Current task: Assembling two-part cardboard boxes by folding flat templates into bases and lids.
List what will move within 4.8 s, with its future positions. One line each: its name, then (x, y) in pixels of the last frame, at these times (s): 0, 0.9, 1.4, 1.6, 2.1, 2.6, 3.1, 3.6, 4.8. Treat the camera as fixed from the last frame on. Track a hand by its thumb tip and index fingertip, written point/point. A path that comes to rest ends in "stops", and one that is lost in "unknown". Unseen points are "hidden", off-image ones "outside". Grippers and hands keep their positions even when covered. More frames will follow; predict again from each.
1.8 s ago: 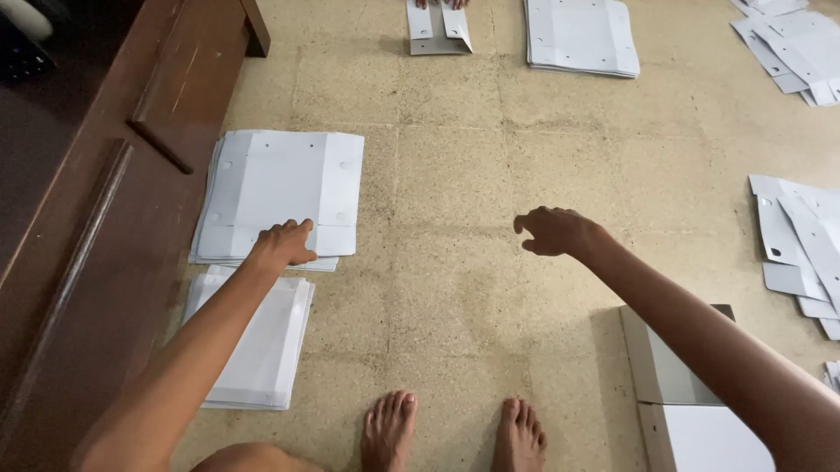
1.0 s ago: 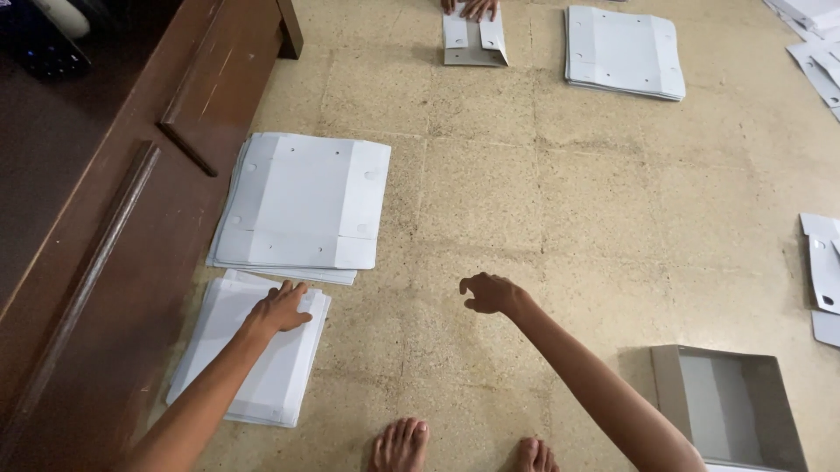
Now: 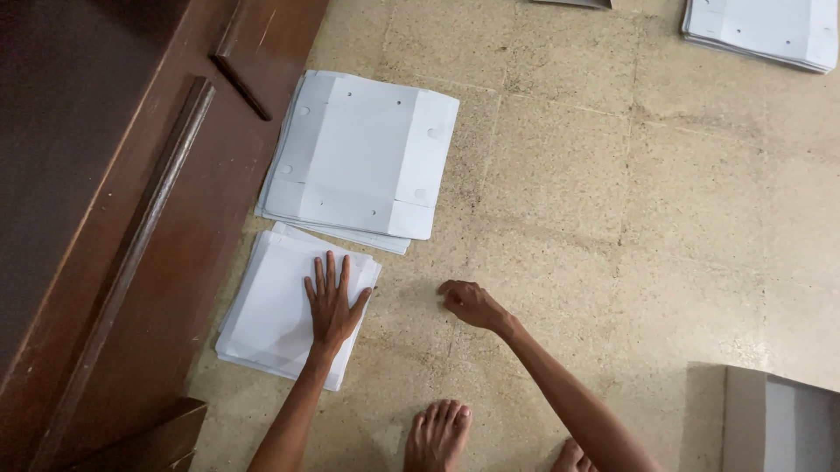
white cardboard lid template with grey inside: (295, 307) (295, 307) (300, 309) (298, 307) (302, 309) (301, 306) (326, 317) (421, 276) (514, 326)
left hand: (369, 289)/(346, 258) (313, 357)/(261, 364) (294, 354)/(263, 362) (286, 356)/(262, 362) (269, 363)/(260, 358) (263, 370)/(253, 362) (277, 370)/(265, 362) (362, 325)/(350, 313) (473, 376)/(455, 332)
right hand: (449, 304)/(442, 294) (359, 285)/(358, 254) (356, 280)/(355, 255) (355, 274)/(352, 253) (360, 269)/(353, 253) (362, 275)/(355, 258) (387, 291)/(386, 274) (510, 284)/(509, 267) (562, 388)/(573, 374)

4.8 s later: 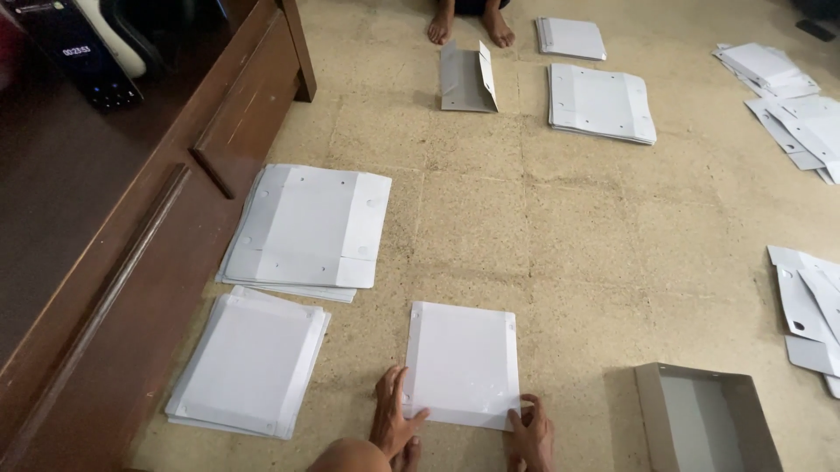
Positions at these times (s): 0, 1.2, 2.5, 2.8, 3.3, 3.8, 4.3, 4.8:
left hand: (426, 411)/(404, 368) (421, 424)/(417, 389) stops
right hand: (513, 415)/(521, 401) (500, 438)/(509, 412) stops

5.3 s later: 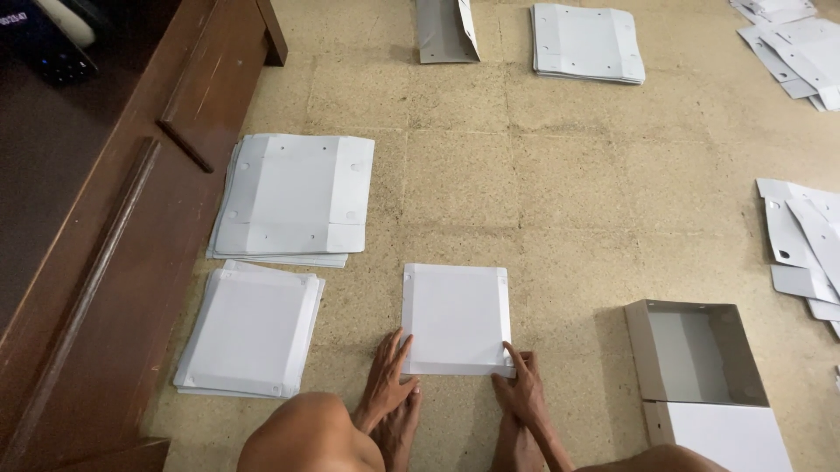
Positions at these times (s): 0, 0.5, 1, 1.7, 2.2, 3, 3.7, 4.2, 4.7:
white cardboard lid template with grey inside: (455, 319) (454, 319) (456, 323) (454, 319) (455, 311) (470, 333) (452, 347) (448, 347) (452, 299)
left hand: (416, 376)/(411, 335) (412, 370)/(411, 337) (415, 375)/(415, 341) (409, 368)/(417, 342) (416, 345)/(412, 326) (425, 309)/(408, 284) unknown
right hand: (496, 377)/(506, 344) (493, 374)/(502, 342) (574, 353)/(561, 356) (494, 380)/(490, 351) (507, 350)/(504, 330) (525, 319)/(524, 322) (512, 339)/(515, 344) (510, 335)/(514, 319) (502, 352)/(516, 324)

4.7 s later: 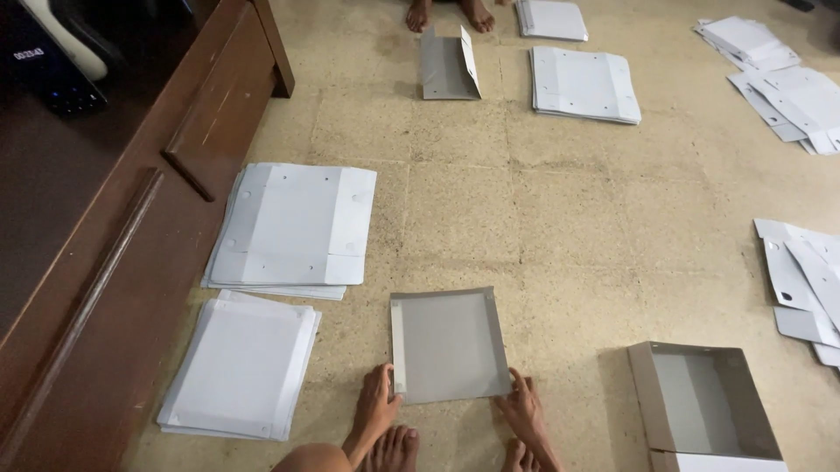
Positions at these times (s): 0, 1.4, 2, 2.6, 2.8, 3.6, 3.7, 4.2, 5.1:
white cardboard lid template with grey inside: (448, 345) (448, 360) (449, 364) (447, 361) (449, 360) (448, 362) (450, 361) (452, 362) (456, 347)
left hand: (393, 400)/(392, 370) (403, 416)/(390, 386) (401, 419)/(398, 403) (400, 420)/(404, 403) (403, 421)/(407, 403) (402, 420)/(403, 400) (403, 420)/(402, 396) (405, 417)/(405, 389) (411, 445)/(410, 428)

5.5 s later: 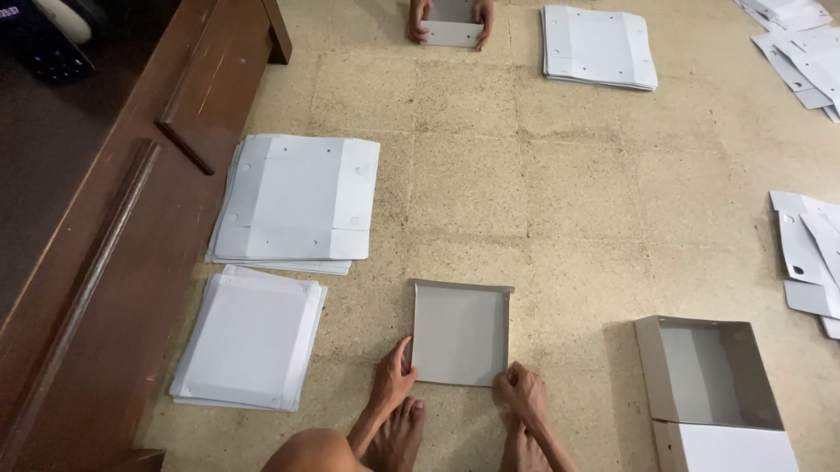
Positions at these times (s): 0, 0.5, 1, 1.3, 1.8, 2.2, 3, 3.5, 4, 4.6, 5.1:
white cardboard lid template with grey inside: (459, 333) (458, 337) (455, 342) (458, 344) (457, 343) (458, 345) (460, 341) (459, 353) (460, 342) stops
left hand: (412, 367)/(408, 337) (410, 371)/(411, 339) (409, 393)/(404, 341) (409, 382)/(405, 359) (405, 380)/(405, 358) (428, 399)/(433, 383) (430, 389)/(435, 391) (434, 387)/(435, 390) (426, 386)/(432, 388) (428, 388)/(433, 391) (429, 397)/(432, 393)
right hand: (504, 375)/(509, 382) (499, 380)/(507, 348) (496, 395)/(504, 352) (498, 390)/(504, 359) (478, 387)/(483, 356) (462, 400)/(456, 397) (476, 399)/(472, 394) (474, 395)/(469, 394) (479, 397)/(470, 393) (478, 398)/(474, 393) (496, 406)/(488, 402)

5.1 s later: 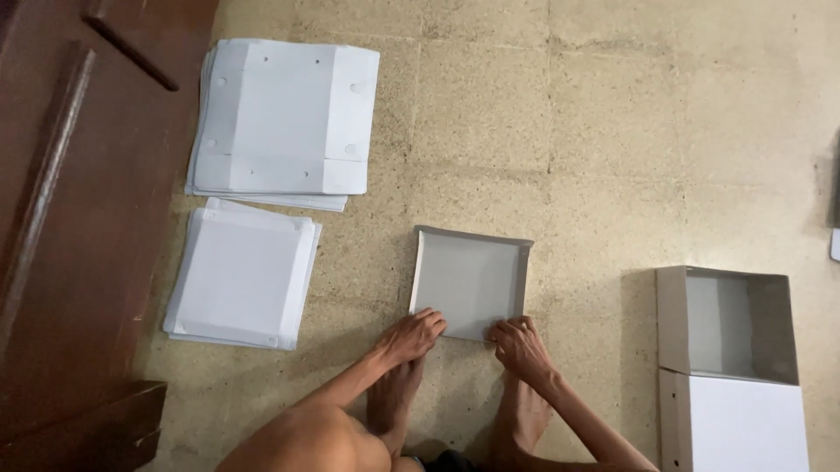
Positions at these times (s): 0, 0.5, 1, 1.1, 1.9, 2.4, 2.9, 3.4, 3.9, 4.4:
white cardboard lid template with grey inside: (470, 283) (470, 284) (467, 286) (469, 285) (469, 286) (457, 281) (460, 283) (464, 289) (455, 283) (454, 278)
left hand: (434, 335)/(437, 330) (435, 332)/(433, 333) (432, 336)/(430, 335) (431, 335)/(429, 336) (424, 335)/(427, 328) (407, 325)/(399, 303) (410, 320)/(404, 301) (404, 319)/(402, 302) (403, 321)/(400, 304) (410, 327)/(402, 301)
right hand: (502, 347)/(494, 342) (499, 349)/(489, 342) (497, 354)/(490, 345) (501, 352)/(493, 343) (499, 350)/(492, 343) (502, 339)/(517, 317) (491, 326)/(502, 312) (444, 342)/(439, 338) (502, 343)/(499, 332) (503, 336)/(509, 324)

